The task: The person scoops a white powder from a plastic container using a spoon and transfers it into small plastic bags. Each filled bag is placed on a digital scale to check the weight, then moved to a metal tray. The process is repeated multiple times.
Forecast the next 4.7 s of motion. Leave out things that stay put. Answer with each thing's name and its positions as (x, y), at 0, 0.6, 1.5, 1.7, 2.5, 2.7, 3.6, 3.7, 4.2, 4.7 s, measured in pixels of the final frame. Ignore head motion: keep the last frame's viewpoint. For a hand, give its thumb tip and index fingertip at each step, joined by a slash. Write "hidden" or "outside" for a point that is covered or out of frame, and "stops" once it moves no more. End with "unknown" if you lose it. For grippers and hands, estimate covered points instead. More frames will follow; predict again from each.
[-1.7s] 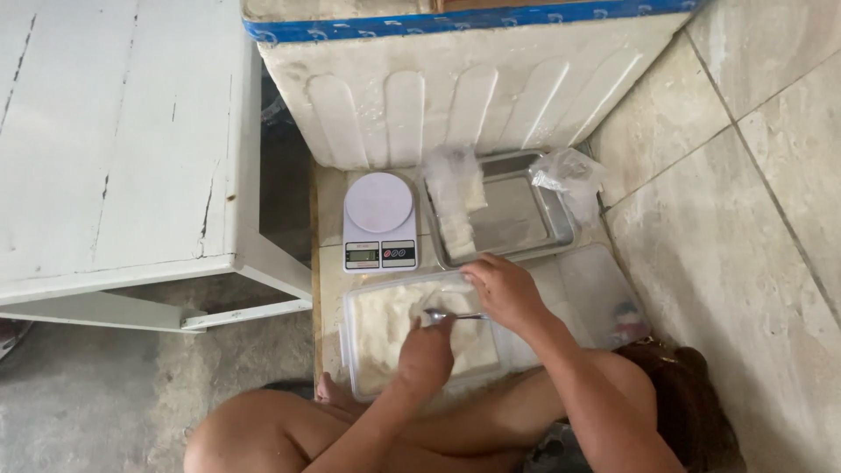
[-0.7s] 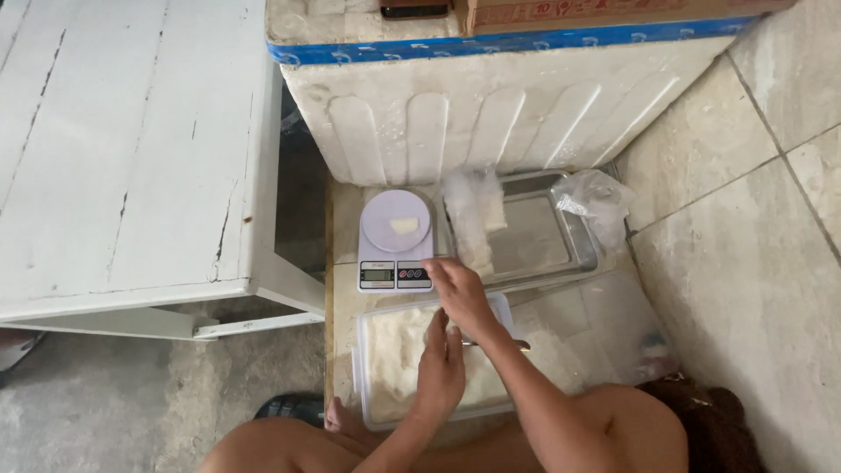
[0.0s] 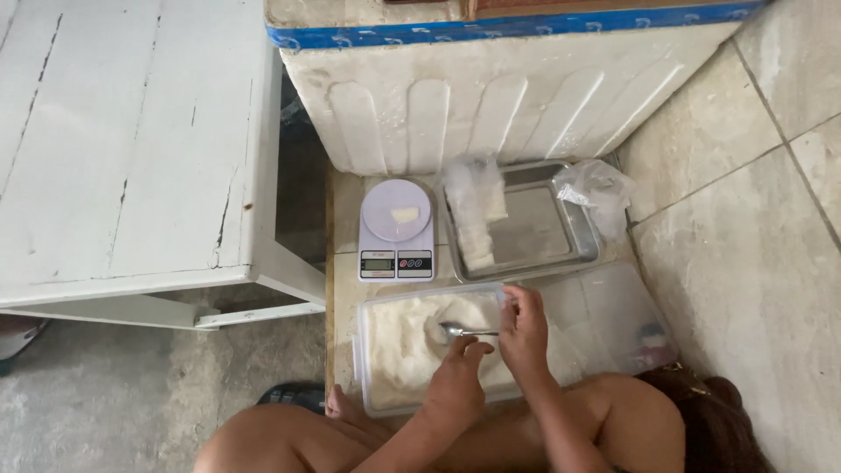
small clear plastic bag: (405, 217) (405, 217) (459, 320) (474, 339) (469, 355) (469, 355) (479, 366) (481, 354) (430, 250) (402, 221)
left hand: (463, 386)/(488, 352) (472, 361)/(464, 346) (456, 326)/(461, 319) (467, 336)/(473, 342) (473, 353)/(475, 357) (473, 353)/(473, 359) (482, 359)/(479, 365) (479, 361)/(477, 366) (473, 348)/(469, 338) (480, 354)/(482, 369)
right hand: (508, 303)/(505, 289) (413, 228)/(422, 233) (464, 308)/(484, 324) (486, 329)/(477, 330) (474, 352)/(481, 362) (474, 348)/(480, 358) (474, 340)/(477, 351) (481, 338)/(478, 327) (433, 236)/(431, 243) (406, 274)/(405, 263)

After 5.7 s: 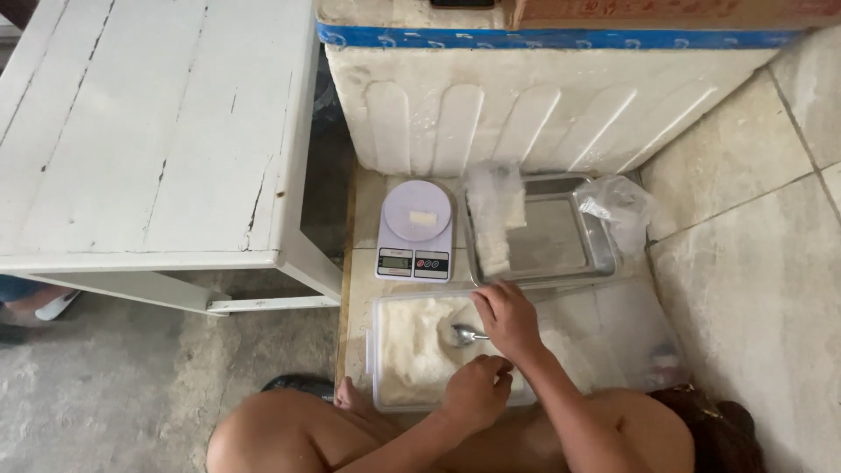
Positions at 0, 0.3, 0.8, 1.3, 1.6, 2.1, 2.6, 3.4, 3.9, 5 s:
metal spoon: (482, 338) (482, 338) (482, 338) (482, 338) (482, 338) (482, 338) (482, 338) (482, 338) (482, 338) (502, 335)
small clear plastic bag: (422, 219) (422, 219) (440, 230) (527, 229) (523, 232) (516, 223) (525, 222) stops
small clear plastic bag: hidden hidden hidden hidden hidden hidden hidden (577, 325) (516, 359) (459, 304)
left hand: (504, 375)/(509, 370) (509, 375)/(512, 370) (510, 376)/(514, 369) (510, 382)/(513, 376) (510, 381)/(513, 374) (510, 381)/(514, 376) (510, 379)/(513, 373) (509, 380)/(513, 374) (506, 364)/(507, 371) (439, 296)/(445, 302)
right hand: (475, 298)/(475, 297) (453, 271)/(459, 280) (464, 239)/(452, 221) (546, 237)/(530, 230) (534, 222)/(528, 218) (527, 230)/(524, 212) (570, 282)/(571, 298) (581, 332)/(585, 317) (518, 368)/(514, 346) (537, 340)/(531, 344)

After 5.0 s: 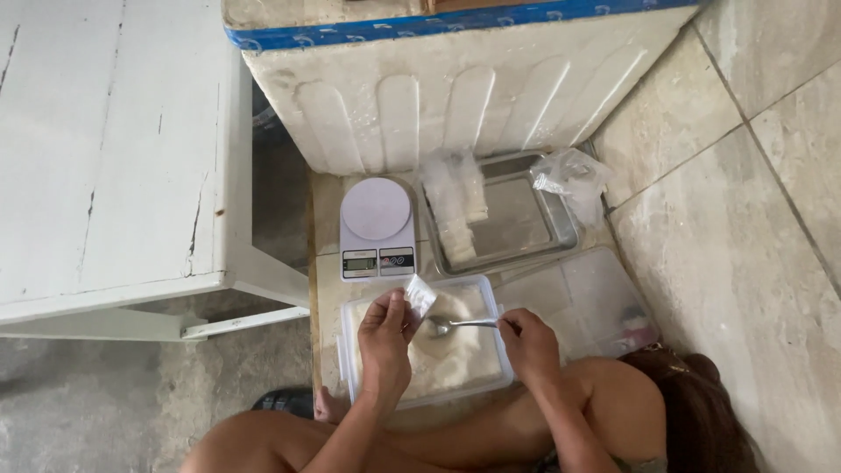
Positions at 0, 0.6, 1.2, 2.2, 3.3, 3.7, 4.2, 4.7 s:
metal spoon: (469, 323) (470, 330) (495, 318) (490, 309) (491, 310) (512, 305) (480, 326) (476, 325)
small clear plastic bag: (417, 300) (415, 297) (413, 297) (431, 305) (428, 305) (429, 305) (434, 309) (438, 314)
left hand: (395, 295)/(403, 300) (398, 291)/(404, 297) (392, 293)/(397, 302) (417, 300)/(429, 296) (411, 301)/(424, 297) (408, 304)/(415, 311) (429, 301)/(432, 302) (412, 303)/(435, 310)
right hand: (504, 323)/(499, 328) (483, 319)/(472, 327) (533, 301)/(516, 307) (528, 300)/(510, 306) (525, 313)/(509, 311) (562, 298)/(541, 301) (503, 312)/(499, 315) (453, 309)/(451, 311)

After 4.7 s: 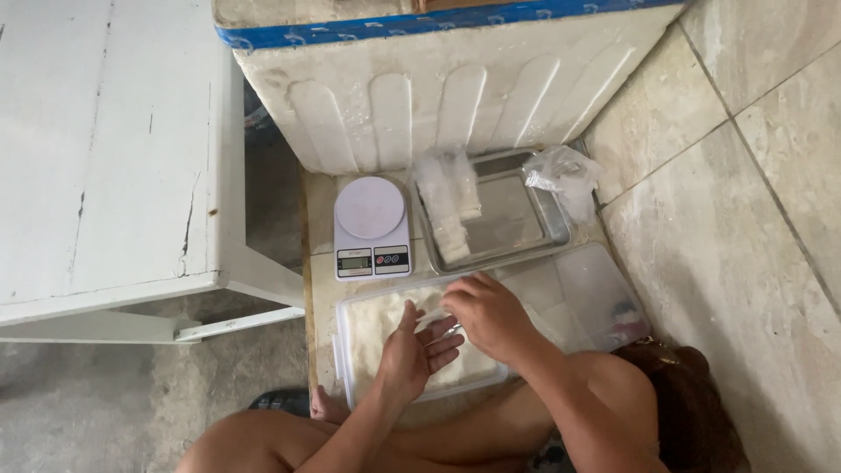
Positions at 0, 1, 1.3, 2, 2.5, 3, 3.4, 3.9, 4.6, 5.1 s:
small clear plastic bag: (435, 313) (384, 213) (383, 213) (383, 213) (383, 213) (414, 282) (468, 322) (455, 345) (458, 347) (466, 352)
left hand: (409, 302)/(431, 309) (455, 326)/(469, 335) (457, 330)/(471, 335) (456, 329)/(470, 329) (442, 321)/(445, 318) (423, 318)/(370, 294) (457, 332)/(457, 331) (458, 341)/(455, 353) (458, 343)/(463, 352) (465, 348)/(465, 357)
right hand: (449, 308)/(448, 309) (405, 245)/(395, 246) (417, 264)/(430, 284) (458, 319)/(460, 335) (423, 259)/(417, 257) (433, 277)/(415, 269) (472, 313)/(471, 298) (460, 341)/(461, 348) (460, 343)/(464, 351) (463, 331)/(465, 339)

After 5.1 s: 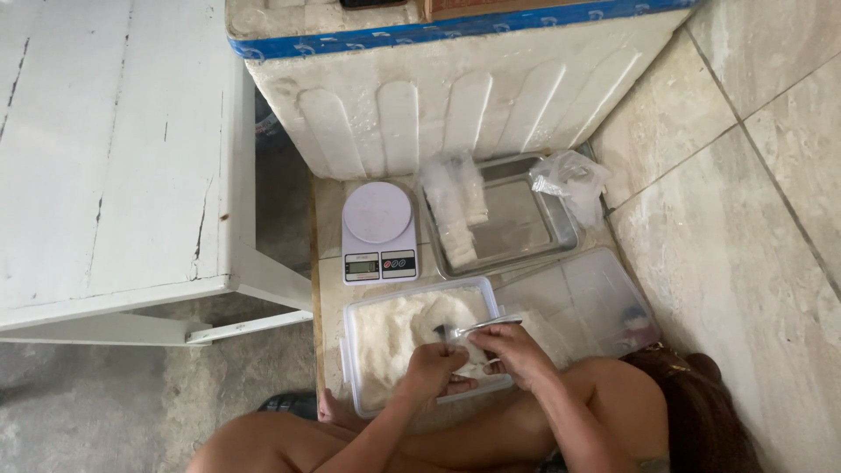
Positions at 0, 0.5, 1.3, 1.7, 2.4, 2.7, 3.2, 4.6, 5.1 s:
small clear plastic bag: (470, 355) (466, 333) (387, 203) (382, 215) (382, 215) (382, 215) (382, 215) (381, 218) (471, 218)
right hand: (468, 334)/(469, 342) (471, 322)/(468, 312) (386, 217)/(382, 212) (419, 289)/(437, 307) (476, 333)/(468, 326) (470, 293)/(450, 277) (415, 260)/(384, 244) (391, 247)/(380, 246) (488, 211)/(478, 204)

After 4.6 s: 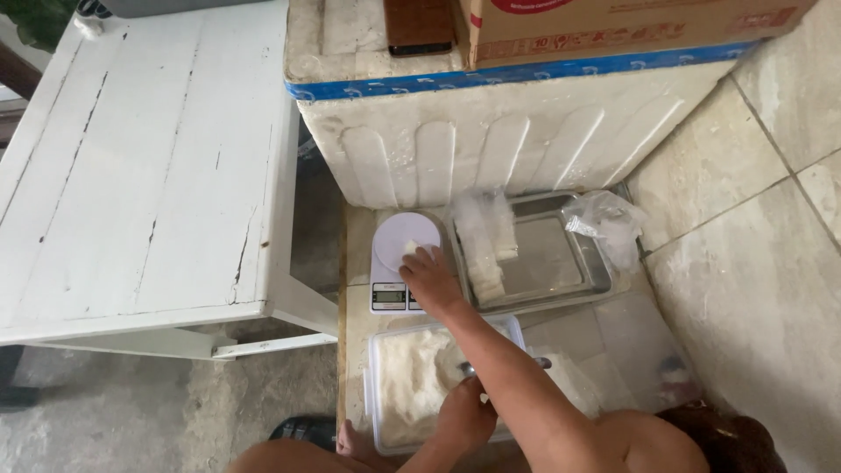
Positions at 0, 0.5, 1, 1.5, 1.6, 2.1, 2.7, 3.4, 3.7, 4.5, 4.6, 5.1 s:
metal spoon: (491, 367) (491, 367) (491, 367) (491, 367) (491, 367) (491, 367) (491, 367) (491, 367) (491, 367) (508, 370) (507, 369) (515, 361)
small clear plastic bag: (411, 250) (502, 256) (507, 255) stops
small clear plastic bag: hidden hidden hidden hidden hidden hidden (570, 347) (562, 344) (527, 383) (459, 335) (456, 333) (440, 333)
left hand: (490, 398)/(493, 398) (502, 396)/(506, 389) (501, 397)/(503, 391) (503, 395)/(505, 388) (504, 397)/(508, 389) (506, 400)/(508, 392) (508, 402)/(512, 395) (522, 394)/(510, 378) (512, 398)/(512, 404) (443, 341)/(449, 329) (441, 340)/(445, 333) (429, 333)/(442, 341)
right hand: (419, 279)/(408, 277) (519, 249)/(509, 242) (522, 247)/(526, 229) (556, 271)/(559, 295) (572, 311)/(582, 336) (589, 357)/(580, 362) (577, 361)/(581, 367) (570, 371)/(563, 370) (532, 398)/(530, 356) (535, 361)/(538, 345) (541, 363)/(540, 352) (538, 351)/(523, 352)

